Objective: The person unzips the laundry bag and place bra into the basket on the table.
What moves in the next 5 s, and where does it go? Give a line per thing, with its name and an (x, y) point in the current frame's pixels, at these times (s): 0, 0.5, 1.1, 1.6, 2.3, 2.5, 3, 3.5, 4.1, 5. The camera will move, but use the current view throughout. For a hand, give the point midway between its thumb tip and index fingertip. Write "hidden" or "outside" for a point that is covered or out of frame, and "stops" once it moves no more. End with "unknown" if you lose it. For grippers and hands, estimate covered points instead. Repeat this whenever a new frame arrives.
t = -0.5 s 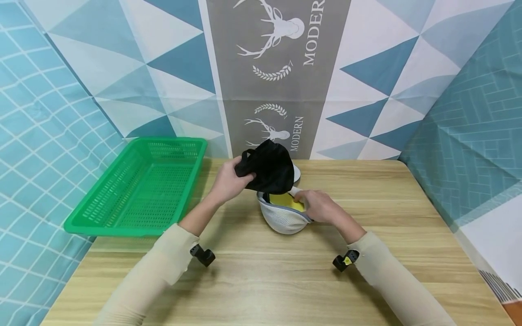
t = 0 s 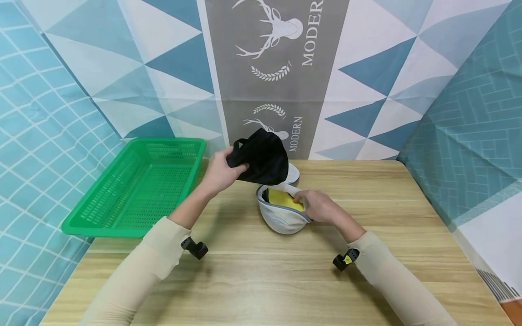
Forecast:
black bra: (261, 158) (255, 160) (252, 161) (250, 161) (237, 159) (232, 158) (223, 157) (213, 155) (203, 152) (189, 145)
left hand: (241, 160) (235, 160) (231, 161) (229, 161) (217, 161) (212, 161) (204, 159) (193, 158) (184, 157) (170, 148)
right hand: (294, 209) (291, 206) (288, 200) stops

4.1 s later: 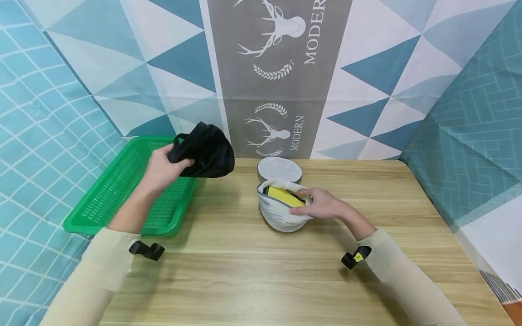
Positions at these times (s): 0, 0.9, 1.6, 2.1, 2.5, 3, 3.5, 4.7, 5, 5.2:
black bra: (205, 151) (191, 144) (175, 141) (169, 140) (170, 140) (163, 143) (162, 147) (167, 168) stops
left hand: (185, 156) (171, 147) (156, 145) (146, 142) (145, 142) (136, 145) (133, 149) (144, 167) stops

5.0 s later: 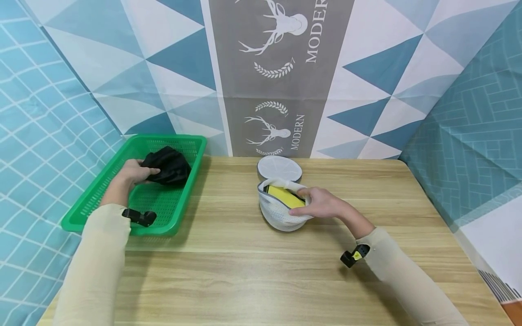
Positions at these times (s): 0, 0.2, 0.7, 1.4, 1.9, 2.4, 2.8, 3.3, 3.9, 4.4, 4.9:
black bra: (166, 166) (166, 166) (164, 168) (156, 173) stops
left hand: (143, 164) (143, 164) (137, 160) (136, 159) (138, 156) (146, 148) (155, 148) (171, 146) (192, 148) (208, 153) (224, 158)

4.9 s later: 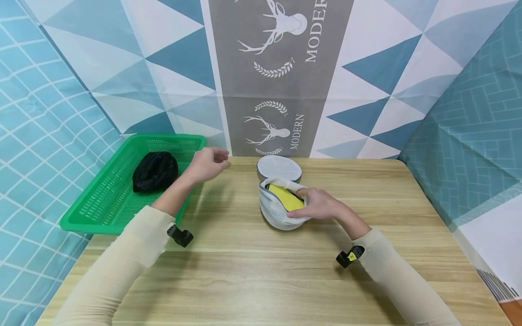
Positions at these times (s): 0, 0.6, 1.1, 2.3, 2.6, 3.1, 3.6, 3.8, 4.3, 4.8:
left hand: (224, 157) (237, 162) (250, 169) (275, 185) (270, 189) (263, 198) (260, 199) (262, 202) stops

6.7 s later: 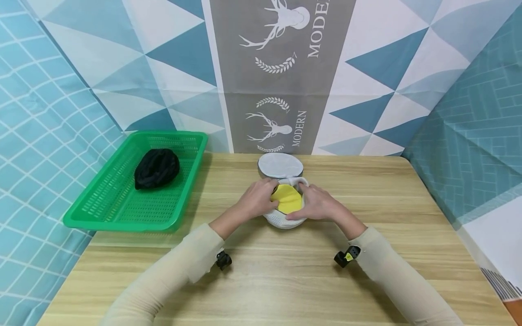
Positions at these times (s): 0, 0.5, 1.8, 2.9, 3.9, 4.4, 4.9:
yellow bra with black straps: (287, 198) (285, 197) (273, 189) (263, 170) (251, 165) (244, 162) (235, 159)
left hand: (273, 197) (269, 191) (253, 185) (240, 169) (228, 163) (220, 161) (211, 158)

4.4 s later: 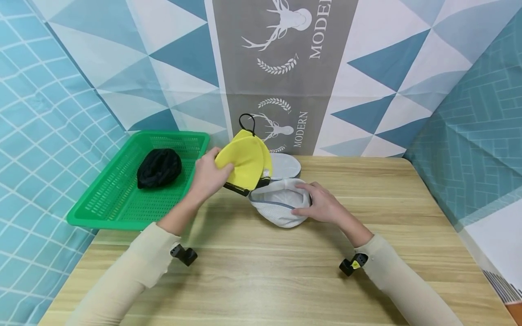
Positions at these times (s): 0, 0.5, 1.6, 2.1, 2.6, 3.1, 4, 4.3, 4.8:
yellow bra with black straps: (245, 162) (236, 159) (216, 156) (202, 154) (188, 151) (177, 143) (161, 132) (162, 132) (160, 137)
left hand: (222, 161) (213, 158) (192, 157) (178, 155) (164, 154) (154, 148) (141, 140) (142, 140) (139, 145)

